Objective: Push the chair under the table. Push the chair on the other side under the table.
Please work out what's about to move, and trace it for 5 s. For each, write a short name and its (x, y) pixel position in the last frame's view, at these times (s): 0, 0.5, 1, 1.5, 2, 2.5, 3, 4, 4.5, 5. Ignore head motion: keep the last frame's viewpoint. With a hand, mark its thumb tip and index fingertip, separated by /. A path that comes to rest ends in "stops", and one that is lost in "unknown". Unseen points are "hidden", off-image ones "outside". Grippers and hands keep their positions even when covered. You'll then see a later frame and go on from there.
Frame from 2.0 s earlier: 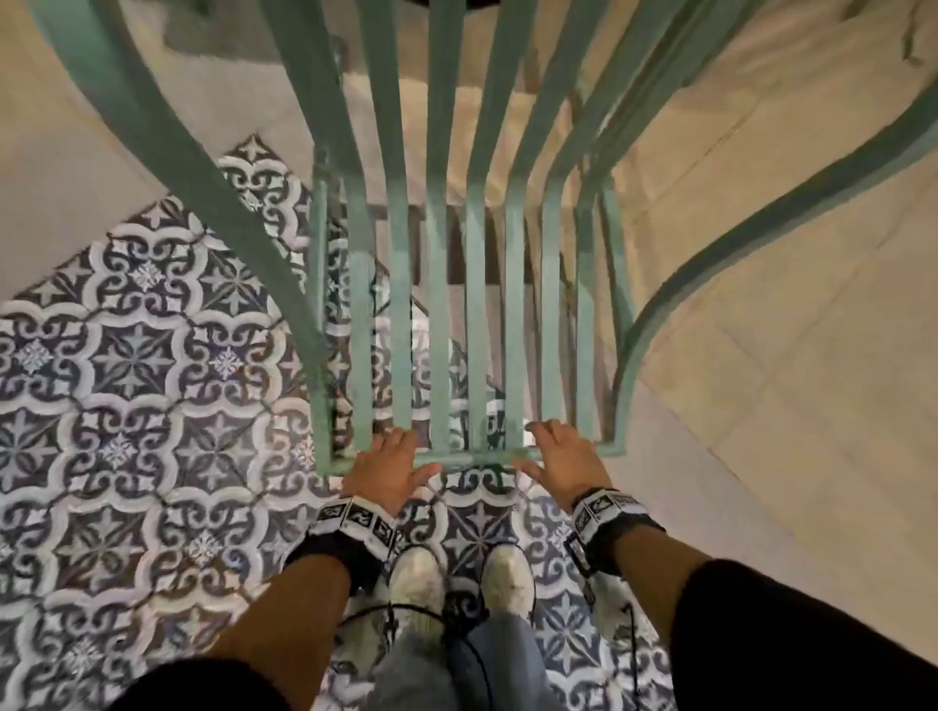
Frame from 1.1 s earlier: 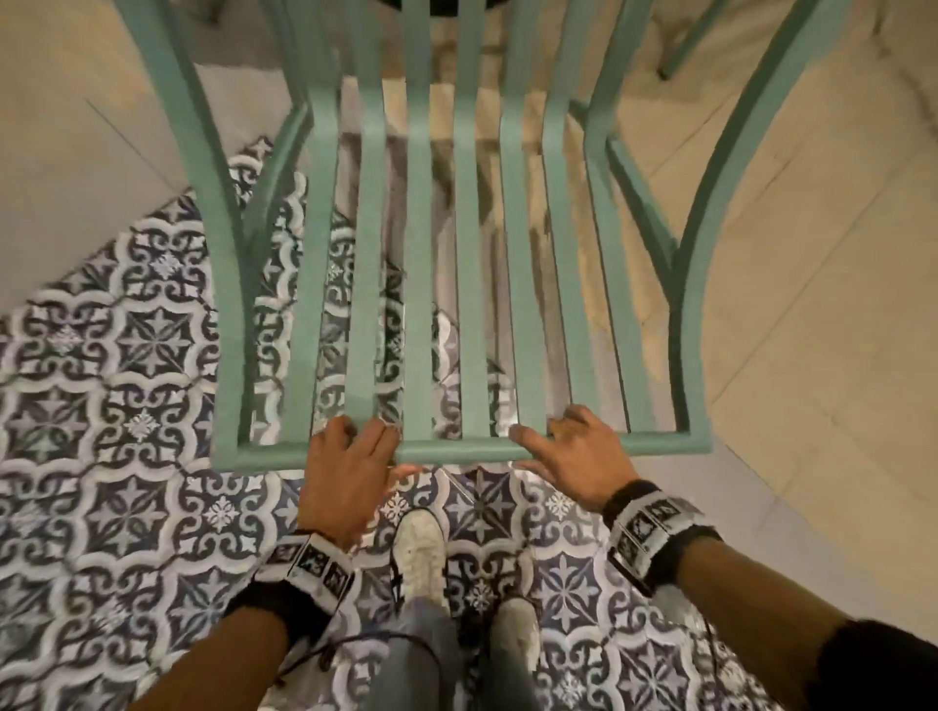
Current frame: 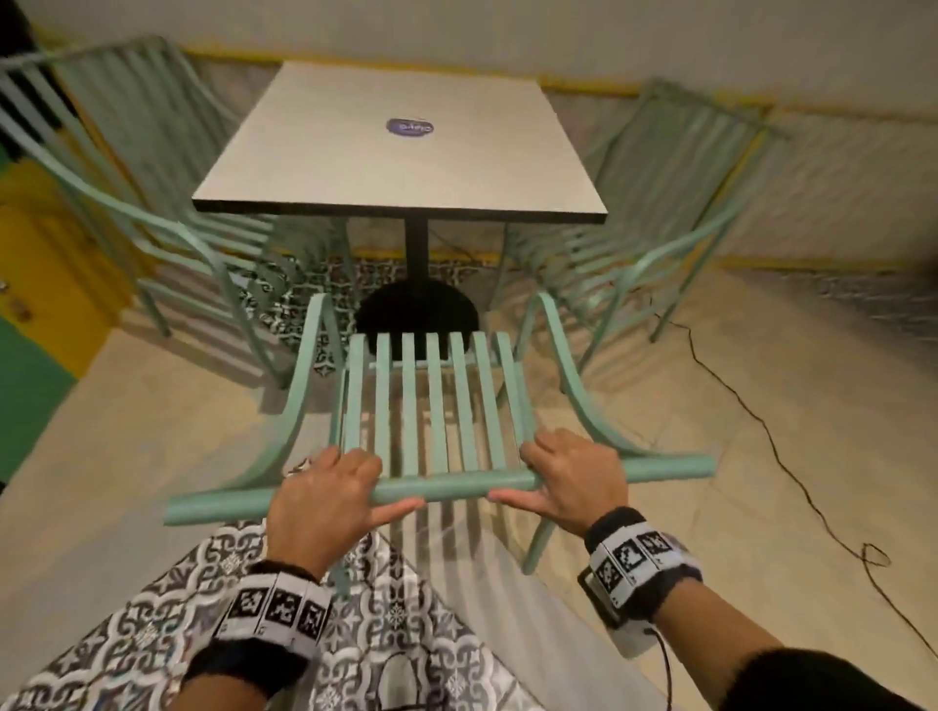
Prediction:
green slatted armchair: (437, 432) (431, 363) stops
green slatted armchair: (630, 227) (630, 227) (630, 227) (630, 227) (630, 227) (641, 225) (645, 219) (591, 212) (599, 202) (500, 299)
left hand: (422, 483)/(366, 501) (422, 329)/(376, 357) (522, 370)/(499, 373) (757, 301)/(735, 294) (727, 220)/(702, 218) (725, 226)/(699, 237) (715, 241)/(686, 247) (620, 225)/(595, 229) (634, 223)/(610, 214) unknown
right hand: (490, 481)/(537, 478) (468, 339)/(509, 344) (594, 397)/(598, 388) (783, 320)/(780, 308) (744, 211)/(738, 195) (740, 213)/(739, 202) (736, 224)/(736, 220) (641, 206)/(650, 203) (646, 211)/(646, 199) unknown

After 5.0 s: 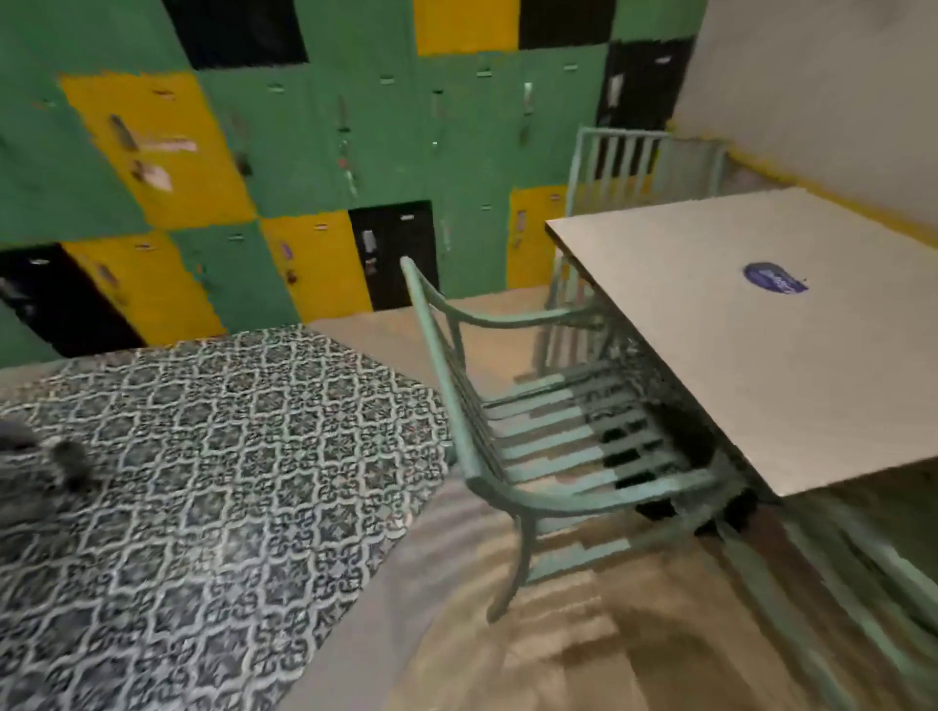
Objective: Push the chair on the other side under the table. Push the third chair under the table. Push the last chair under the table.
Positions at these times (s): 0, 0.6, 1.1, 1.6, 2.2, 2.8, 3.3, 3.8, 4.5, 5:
green slatted armchair: (630, 198) (630, 198) (630, 198) (630, 198) (618, 203) (607, 205) (633, 212) (636, 213) (621, 225) (621, 225)

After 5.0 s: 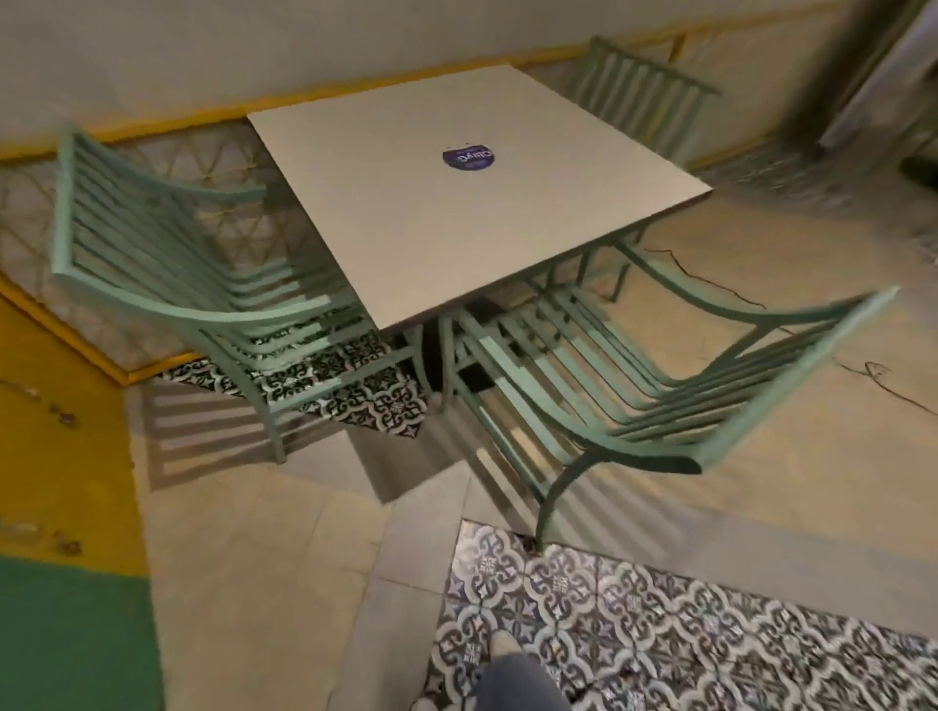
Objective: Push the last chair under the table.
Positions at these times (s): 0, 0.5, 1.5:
green slatted armchair: (616, 396) (616, 396) (577, 378)

